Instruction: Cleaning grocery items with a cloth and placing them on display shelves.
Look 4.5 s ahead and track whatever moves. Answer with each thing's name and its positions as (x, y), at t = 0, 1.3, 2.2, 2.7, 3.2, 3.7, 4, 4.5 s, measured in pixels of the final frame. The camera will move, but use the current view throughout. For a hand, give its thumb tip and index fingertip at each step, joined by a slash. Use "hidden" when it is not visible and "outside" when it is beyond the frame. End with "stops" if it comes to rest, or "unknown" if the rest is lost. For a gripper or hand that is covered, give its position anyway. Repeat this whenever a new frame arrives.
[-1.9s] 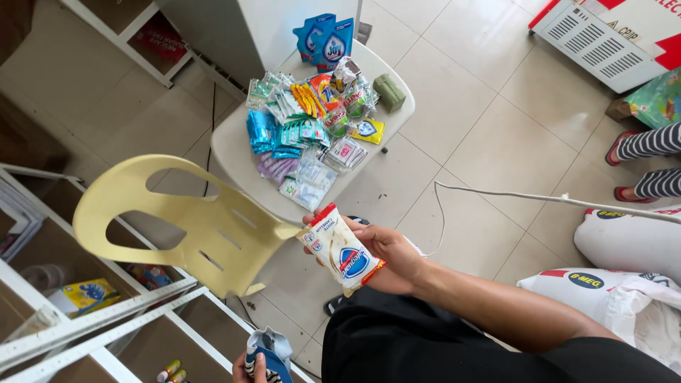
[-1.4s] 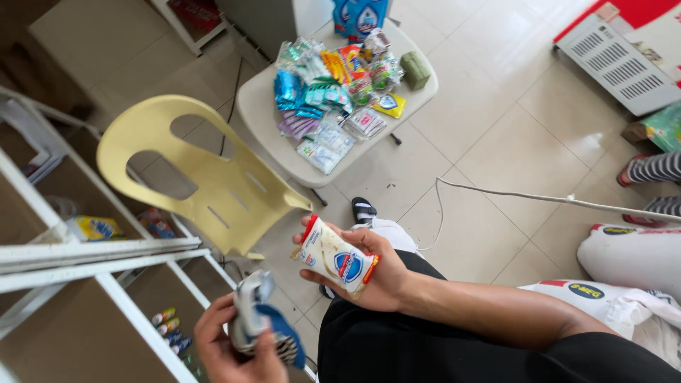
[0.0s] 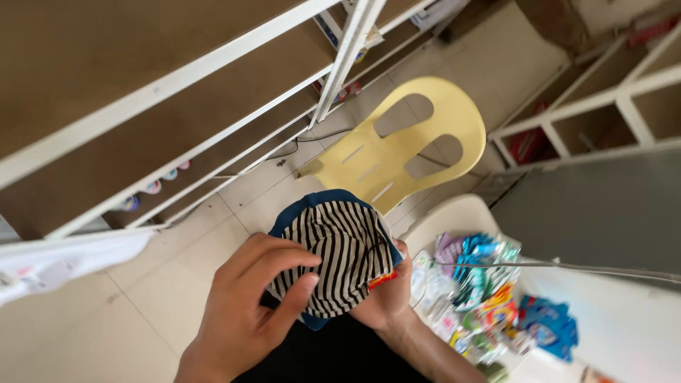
striped cloth with blue trim: (333, 255) (392, 195) (376, 252) (370, 250) (323, 232) (326, 237) (291, 246) (346, 267)
white Safeguard soap packet: (381, 279) (444, 225) hidden hidden (359, 265) (359, 262) (340, 241) (368, 244)
left hand: (312, 282)/(314, 264) (438, 237)/(405, 172) (397, 287)/(378, 225) (403, 286)/(377, 226) (322, 232)/(309, 186) (337, 229)/(315, 202) (273, 223)/(288, 228) (358, 252)/(338, 244)
right hand: (382, 239)/(340, 228) (433, 199)/(399, 187) (389, 240)/(364, 219) (379, 264)/(355, 241) (391, 292)/(326, 227) (390, 256)/(339, 231) (347, 260)/(349, 224) (353, 265)/(356, 241)

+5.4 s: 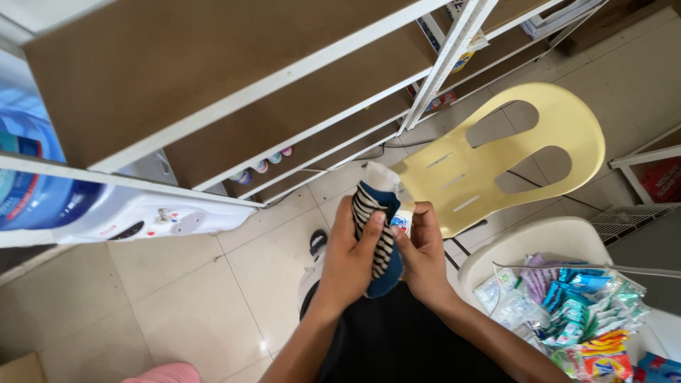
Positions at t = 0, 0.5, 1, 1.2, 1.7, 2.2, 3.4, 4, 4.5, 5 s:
striped cloth with blue trim: (378, 232) (301, 217) (254, 198) (248, 203) (239, 188) (247, 187) (306, 200) (305, 214) (303, 199) (295, 184)
white Safeguard soap packet: (401, 222) (333, 201) (299, 199) (292, 205) (276, 219) (291, 215) hidden (314, 168) (288, 161) (291, 161)
left hand: (385, 219)/(378, 206) (302, 197)/(310, 192) (260, 183)/(268, 184) (251, 180)/(261, 179) (243, 177)/(243, 180) (245, 166)/(262, 180) (322, 238)/(307, 180) (322, 243)/(299, 185) (319, 237)/(306, 179) (311, 220)/(288, 162)
right hand: (391, 226)/(400, 214) (317, 211)/(328, 198) (280, 219)/(288, 193) (264, 218)/(275, 190) (260, 219)/(276, 190) (286, 220)/(289, 193) (337, 204)/(319, 182) (353, 197)/(336, 174) (346, 188)/(321, 164) (358, 199)/(339, 178)

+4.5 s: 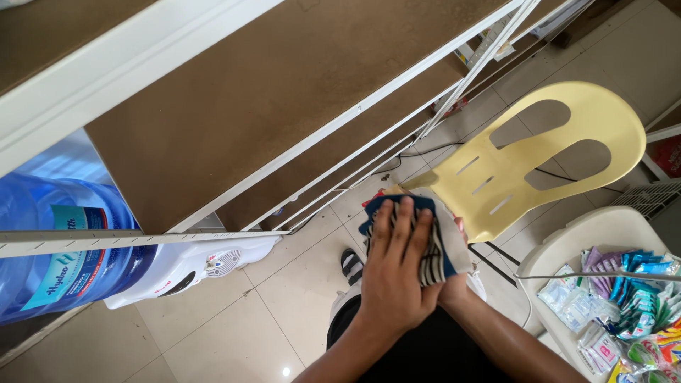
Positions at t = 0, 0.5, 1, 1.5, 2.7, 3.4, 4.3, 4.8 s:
striped cloth with blue trim: (422, 236) (416, 222) (432, 250) (425, 254) (377, 256) (370, 236) (351, 227) (372, 238)
white Safeguard soap packet: (381, 196) (387, 196) (393, 196) (402, 198) (383, 217) (397, 233) (389, 239) (399, 235)
left hand: (446, 274)/(426, 215) (440, 258)/(407, 201) (447, 282)/(442, 228) (432, 287)/(439, 241) (354, 223)/(374, 216) (354, 205)/(373, 234) (325, 197)/(347, 226) (354, 201)/(368, 237)
right hand: (456, 218)/(414, 194) (463, 226)/(428, 205) (473, 209)/(412, 191) (486, 209)/(414, 184) (398, 237)/(395, 200) (383, 255)/(384, 223) (380, 256)/(386, 226) (381, 255)/(398, 218)

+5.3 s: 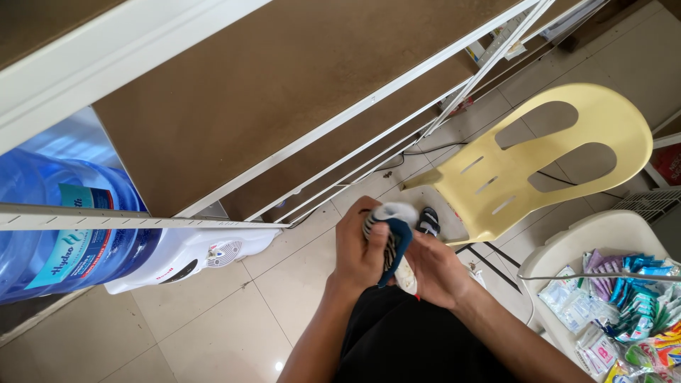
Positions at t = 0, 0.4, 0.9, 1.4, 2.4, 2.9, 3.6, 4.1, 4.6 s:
striped cloth with blue trim: (389, 236) (383, 238) (385, 245) (398, 255) (376, 232) (384, 234) (317, 229) (370, 246) (416, 239)
white Safeguard soap packet: (408, 277) (411, 263) (409, 233) (407, 205) (407, 229) (410, 223) (411, 228) hidden hidden
left hand: (379, 224)/(383, 213) (387, 204)/(375, 239) (390, 209)/(378, 237) (380, 224)/(374, 209) (364, 203)/(377, 221) (365, 205)/(376, 224) (288, 209)/(308, 224) (395, 251)/(378, 201) (443, 264)/(435, 209)
right hand: (418, 235)/(383, 230) (401, 273)/(386, 257) (392, 264)/(382, 236) (406, 233)/(401, 203) (401, 244)/(398, 217) (388, 253)/(386, 223) (426, 206)/(382, 201) (395, 226)/(367, 217) (410, 233)/(393, 216)

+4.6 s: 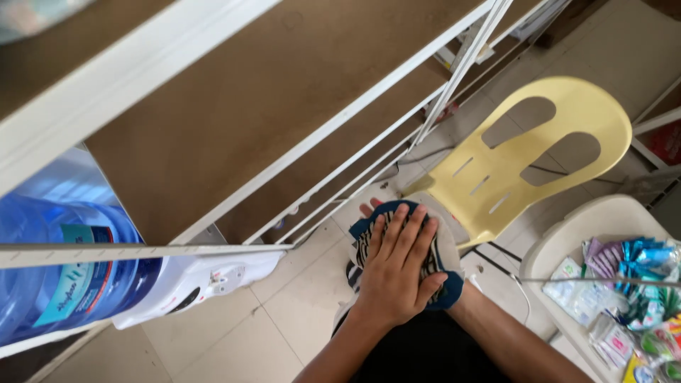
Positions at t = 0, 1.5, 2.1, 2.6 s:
striped cloth with blue trim: (415, 250) (500, 202) (481, 190) (418, 171)
white Safeguard soap packet: hidden (519, 189) (494, 179) (432, 144)
left hand: (444, 272)/(430, 219) (471, 168)/(492, 198) (443, 157)/(465, 181) (398, 134)/(385, 126)
right hand: (413, 245)/(395, 230) (501, 209)/(501, 189) (472, 199)/(480, 177) (429, 171)/(429, 139)

